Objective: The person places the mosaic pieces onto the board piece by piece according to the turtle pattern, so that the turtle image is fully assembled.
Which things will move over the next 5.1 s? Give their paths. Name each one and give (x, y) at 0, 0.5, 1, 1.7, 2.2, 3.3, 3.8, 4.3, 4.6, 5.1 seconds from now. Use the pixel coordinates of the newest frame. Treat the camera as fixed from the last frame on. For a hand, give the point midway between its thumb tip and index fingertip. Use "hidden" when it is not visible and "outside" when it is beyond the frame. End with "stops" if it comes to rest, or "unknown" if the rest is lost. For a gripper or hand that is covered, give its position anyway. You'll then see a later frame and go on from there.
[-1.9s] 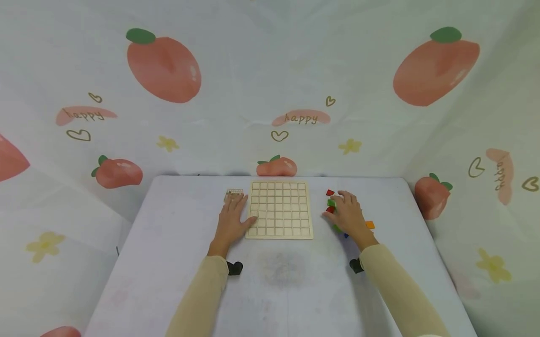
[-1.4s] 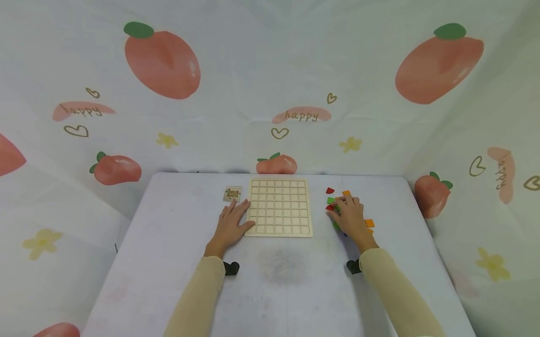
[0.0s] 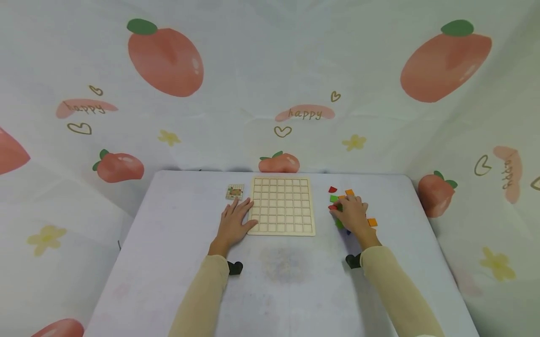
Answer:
red quarter-circle mosaic piece: (332, 208) (325, 200) (307, 197) (281, 192) (270, 187) (264, 189) stops
right hand: (331, 210) (320, 203) (303, 198) (276, 194) (265, 189) (263, 190) (265, 191) (275, 194) (285, 191) (302, 192)

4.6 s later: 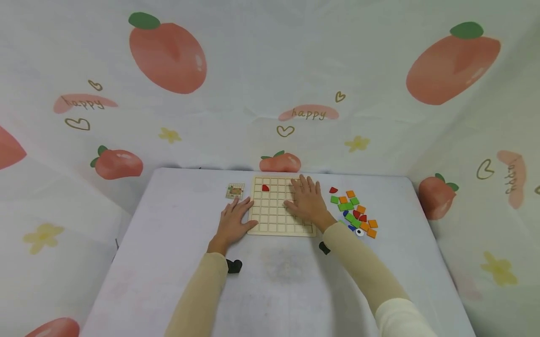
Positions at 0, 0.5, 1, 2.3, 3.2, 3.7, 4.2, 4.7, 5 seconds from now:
green square mosaic piece: (334, 199) hidden hidden (331, 198) (296, 195) (274, 195) (261, 193) stops
right hand: (286, 191) (303, 192) (324, 196) (332, 200) (296, 196) (274, 196) (261, 193) (256, 194) (256, 194)

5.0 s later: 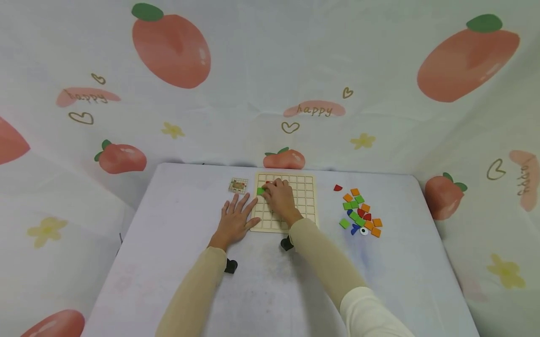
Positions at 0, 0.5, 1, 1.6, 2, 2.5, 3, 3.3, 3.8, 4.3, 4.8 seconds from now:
orange square mosaic piece: (348, 198) (348, 198) (348, 198) (348, 198) (348, 198) (348, 198) (347, 198) (343, 198) (340, 198) (327, 194) (303, 191)
right hand: (259, 191) (265, 187) (283, 186) (307, 190) (323, 193) (340, 196) (346, 200) (343, 200) (339, 199) (325, 195) (300, 193)

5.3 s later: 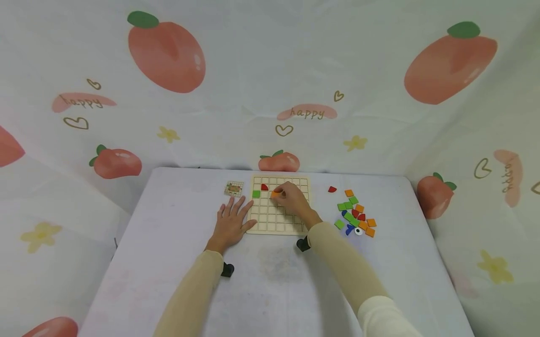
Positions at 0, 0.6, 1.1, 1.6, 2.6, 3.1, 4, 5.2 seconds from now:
orange square mosaic piece: (275, 195) (265, 195) stops
right hand: (271, 196) (261, 196) (263, 195) (261, 195) (285, 189) (307, 190) (329, 190) (318, 190)

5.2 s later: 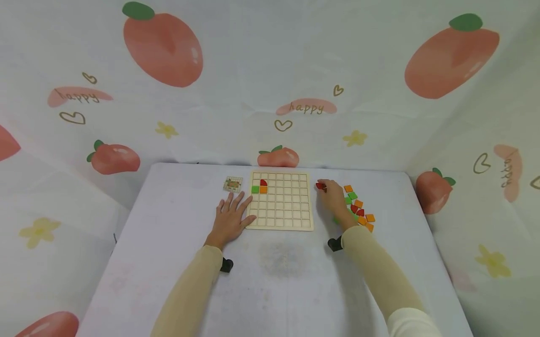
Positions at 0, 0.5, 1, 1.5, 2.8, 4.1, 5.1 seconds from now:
red quarter-circle mosaic piece: (321, 185) (295, 193) (273, 200) (263, 203) stops
right hand: (317, 186) (289, 195) (267, 203) (258, 206) (262, 204) (313, 204) (336, 220)

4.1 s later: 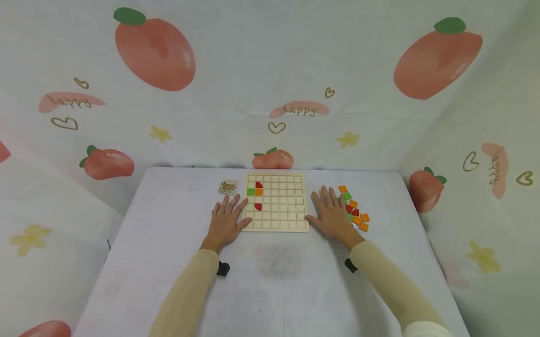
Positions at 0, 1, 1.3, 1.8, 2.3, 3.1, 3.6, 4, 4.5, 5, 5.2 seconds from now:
green square mosaic piece: hidden (333, 219) (332, 219) (321, 210) (295, 207) (266, 205) stops
right hand: (308, 205) (331, 220) (329, 221) (318, 212) (292, 209) (263, 207) (262, 208) (260, 207) (257, 209) (262, 205) (263, 207)

